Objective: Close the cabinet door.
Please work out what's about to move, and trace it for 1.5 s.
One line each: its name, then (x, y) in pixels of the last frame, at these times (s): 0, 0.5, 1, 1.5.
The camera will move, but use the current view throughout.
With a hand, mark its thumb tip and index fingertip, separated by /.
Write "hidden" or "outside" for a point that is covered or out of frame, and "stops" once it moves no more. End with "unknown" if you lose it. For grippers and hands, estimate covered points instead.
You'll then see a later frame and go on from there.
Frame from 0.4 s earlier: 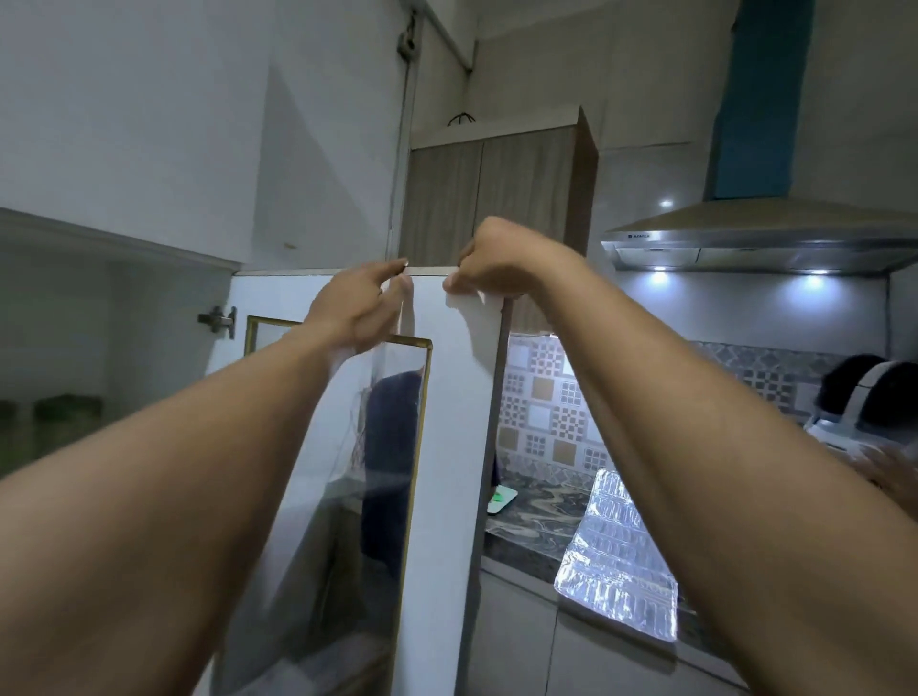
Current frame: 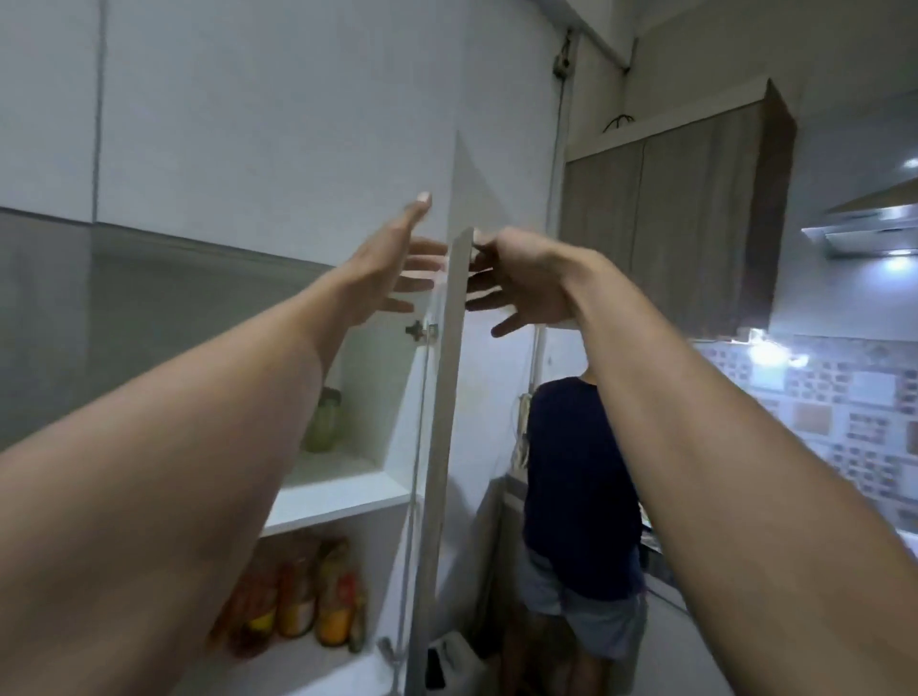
wood-framed glass cabinet door: (438, 474) (291, 462) (296, 422) (299, 408)
left hand: (433, 197)/(455, 258) (192, 200)/(172, 200) (156, 280)/(143, 231) (193, 300)/(160, 265)
right hand: (473, 239)/(456, 275) (242, 280)/(292, 248) (259, 312)/(281, 273) (272, 325)/(276, 281)

